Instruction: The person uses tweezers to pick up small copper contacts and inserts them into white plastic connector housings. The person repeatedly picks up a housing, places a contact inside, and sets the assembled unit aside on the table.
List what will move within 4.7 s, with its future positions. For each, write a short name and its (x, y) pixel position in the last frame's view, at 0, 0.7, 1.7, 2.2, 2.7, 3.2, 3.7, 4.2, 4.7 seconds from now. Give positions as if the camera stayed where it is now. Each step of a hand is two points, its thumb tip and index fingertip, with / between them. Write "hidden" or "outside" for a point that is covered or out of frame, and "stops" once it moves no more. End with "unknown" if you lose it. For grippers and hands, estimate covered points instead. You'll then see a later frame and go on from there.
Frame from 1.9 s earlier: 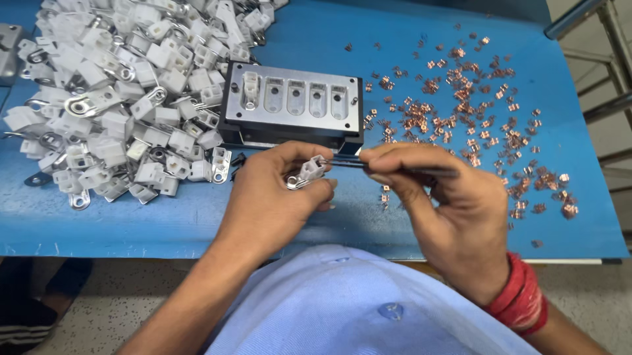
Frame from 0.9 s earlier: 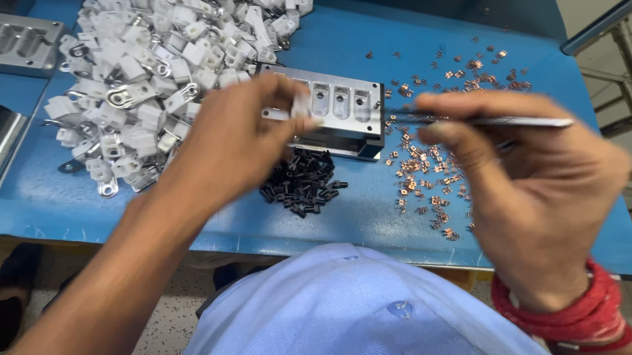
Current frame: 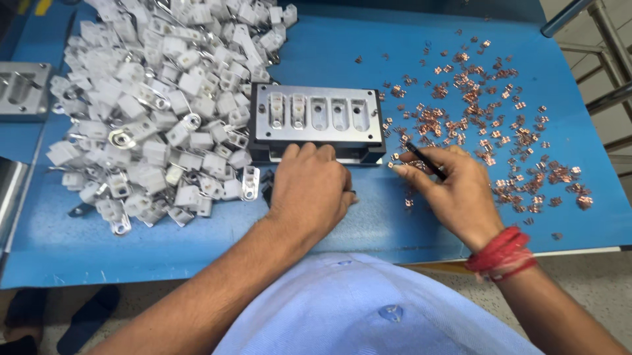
black tweezers: (430, 164) (421, 175) (346, 183) (332, 169) (435, 179) (438, 176) (499, 160) (452, 189) (427, 153)
white housing with metal tab: (251, 183) (251, 183) (234, 186) (279, 186) (317, 189) (338, 193) (311, 108) (318, 115) (318, 115)
left hand: (355, 199)/(343, 189) (349, 166)/(363, 185) (246, 187)/(224, 185) (293, 200)/(274, 172) (332, 201)/(327, 176) (357, 203)/(359, 174) (324, 110)/(306, 66) (339, 215)/(345, 202) (361, 181)/(361, 188)
right hand: (397, 172)/(407, 157) (407, 185)/(401, 151) (317, 206)/(320, 190) (295, 195)/(304, 173) (399, 200)/(393, 178) (400, 185)/(394, 163) (471, 164)/(478, 144) (427, 195)/(428, 189) (404, 171)/(403, 161)

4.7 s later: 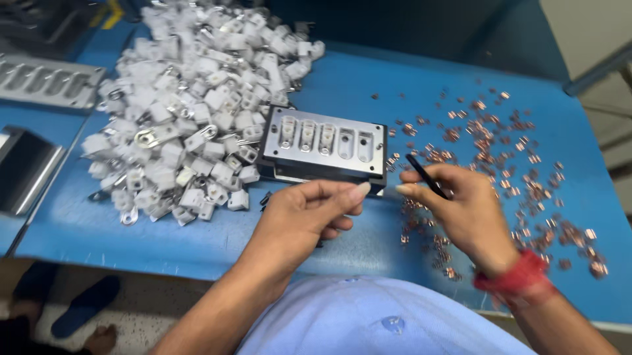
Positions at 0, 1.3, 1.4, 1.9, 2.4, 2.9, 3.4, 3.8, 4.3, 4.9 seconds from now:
black tweezers: (430, 179) (349, 224) (342, 225) (325, 214) (371, 188) (442, 203) (479, 175) (461, 214) (416, 158) (422, 196)
white housing with metal tab: (238, 200) (237, 199) (238, 196) (259, 204) (327, 208) (342, 202) (352, 124) (356, 137) stops
left hand: (354, 195)/(356, 203) (222, 209)/(232, 184) (225, 203)/(231, 180) (248, 189)/(257, 186) (319, 228)/(334, 202) (372, 219)/(369, 193) (366, 135)/(356, 108) (313, 167)/(309, 133) (321, 178)/(310, 150) (273, 194)/(264, 185)
right hand: (404, 194)/(406, 185) (314, 247)/(326, 240) (307, 243)/(319, 238) (286, 233)/(299, 228) (338, 218)/(349, 215) (416, 200)/(414, 180) (456, 181)/(467, 161) (450, 204)/(439, 194) (400, 170)/(405, 158) (402, 198)/(403, 190)

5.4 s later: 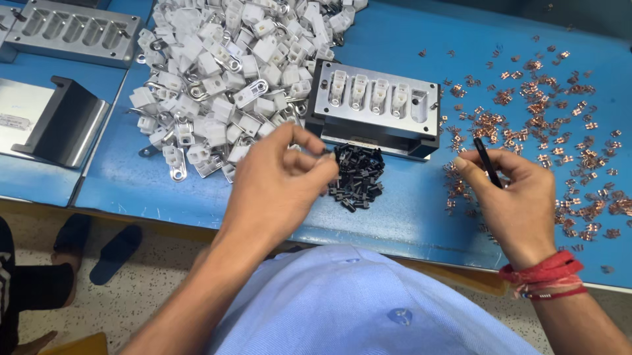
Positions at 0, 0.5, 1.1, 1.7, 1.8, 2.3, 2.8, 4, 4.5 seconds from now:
black tweezers: (490, 167) (487, 138) (516, 144) (477, 165) (470, 162) (454, 183) (450, 167) (617, 121) (585, 150)
white housing with metal tab: (307, 153) (307, 153) (307, 153) (307, 153) (307, 153) (307, 153) (318, 150) (453, 109) (401, 147)
left hand: (329, 167)/(317, 164) (384, 203)/(391, 204) (441, 181)/(441, 194) (427, 171)/(427, 202) (420, 172)/(419, 204) (408, 187)/(401, 201) (325, 158)/(321, 138) (479, 123)/(489, 91) (443, 164)/(447, 139)
right hand: (460, 164)/(465, 161) (455, 141)/(465, 135) (487, 147)/(488, 148) (455, 185)/(440, 181) (445, 186)/(432, 179) (431, 203)/(421, 192) (419, 185)/(413, 183) outside (540, 145)/(564, 111)

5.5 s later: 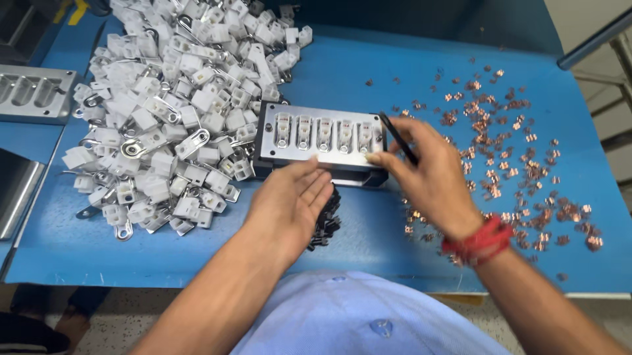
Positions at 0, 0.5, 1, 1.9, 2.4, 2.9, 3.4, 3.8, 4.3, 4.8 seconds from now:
black tweezers: (400, 141) (420, 206) (313, 181) (266, 201) (404, 210) (491, 170) (407, 59) (452, 176) (354, 218) (344, 169)
five-slot metal fixture plate: (323, 134) (176, 109) outside outside hidden hidden hidden hidden hidden hidden
five-slot metal fixture plate: (18, 91) (18, 91) (18, 91) (27, 72) (313, 121) (344, 130) (333, 130) stops
white housing with metal tab: (282, 130) hidden hidden outside hidden hidden hidden hidden hidden hidden
white housing with metal tab: (303, 132) hidden hidden outside hidden hidden hidden hidden hidden hidden
white housing with metal tab: (324, 134) hidden hidden outside hidden hidden hidden hidden hidden hidden
white housing with metal tab: (345, 135) hidden hidden outside hidden hidden hidden hidden hidden hidden
white housing with metal tab: (365, 137) hidden hidden outside hidden hidden hidden hidden hidden hidden
left hand: (311, 159)/(319, 161) (155, 119)/(176, 109) outside (27, 109)/(56, 49) (300, 151)/(329, 79) (375, 163)/(400, 93) (306, 221)/(289, 210) (294, 198)/(281, 181) (262, 200)/(270, 185) (276, 162)/(299, 158)
right hand: (371, 158)/(385, 128) (397, 213)/(397, 202) (285, 186)/(287, 175) (239, 202)/(245, 193) (376, 209)/(378, 203) (466, 163)/(462, 166) (390, 76)/(394, 66) (427, 185)/(423, 177) (324, 236)/(330, 225) (303, 171)/(314, 140)

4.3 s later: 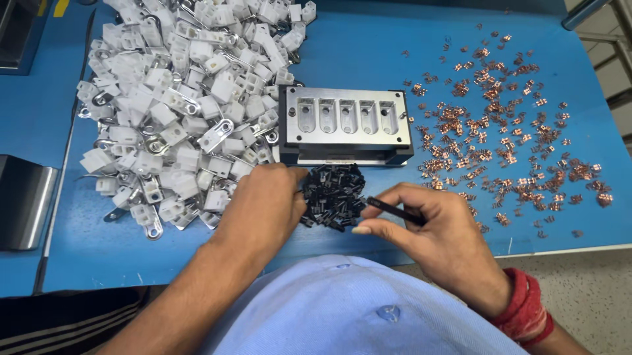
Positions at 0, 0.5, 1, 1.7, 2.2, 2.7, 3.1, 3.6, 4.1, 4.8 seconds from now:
black tweezers: (397, 211) (409, 168) (431, 176) (442, 144) (431, 208) (481, 176) (507, 139) (517, 199) (490, 157) (493, 139)
white housing with metal tab: hidden hidden hidden (296, 148) (335, 185) (340, 187) (314, 115) (314, 114) (306, 114) (306, 114)
left hand: (294, 199)/(299, 182) (327, 164)/(344, 156) (213, 124)/(175, 122) (292, 135)/(313, 121) (370, 196)/(363, 177) (376, 208)/(378, 180) (351, 126)/(336, 100) (323, 127)/(320, 88) (313, 187)/(312, 159) (331, 226)/(322, 212)
right hand: (368, 232)/(371, 220) (361, 172)/(372, 139) (391, 210)/(392, 186) (388, 180)/(398, 158) (407, 210)/(402, 194) (439, 189)/(438, 164) (470, 159)/(475, 138) (495, 200)/(488, 184) (466, 156)/(454, 152) (447, 162)/(450, 151)

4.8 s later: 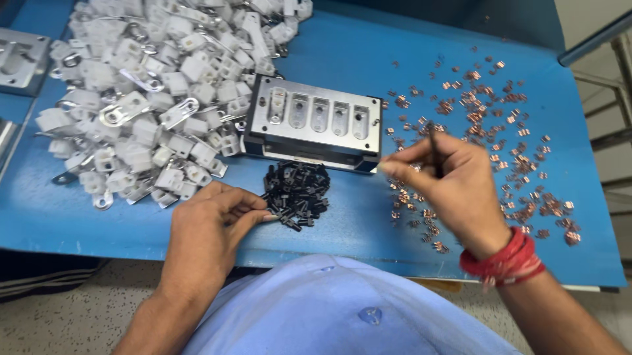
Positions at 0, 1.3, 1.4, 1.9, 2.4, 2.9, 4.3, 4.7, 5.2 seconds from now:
black tweezers: (436, 153) (311, 201) (324, 205) (343, 191) (343, 155) (347, 183) (428, 128) (340, 217) (305, 193)
white housing with metal tab: hidden hidden hidden hidden (290, 172) (288, 181) (298, 112) stops
left hand: (267, 216)/(262, 202) (203, 187)/(180, 157) (179, 188)/(152, 154) (178, 201)/(163, 169) (297, 183)/(300, 151) (295, 192)/(291, 169) (264, 223)/(262, 205) (255, 219)/(254, 201) (250, 195)/(262, 191)
right hand: (389, 170)/(396, 160) (275, 217)/(278, 198) (291, 224)/(296, 209) (302, 220)/(307, 202) (299, 180)/(303, 180) (329, 193)/(331, 172) (395, 134)/(401, 124) (308, 228)/(309, 212) (270, 207)/(276, 185)

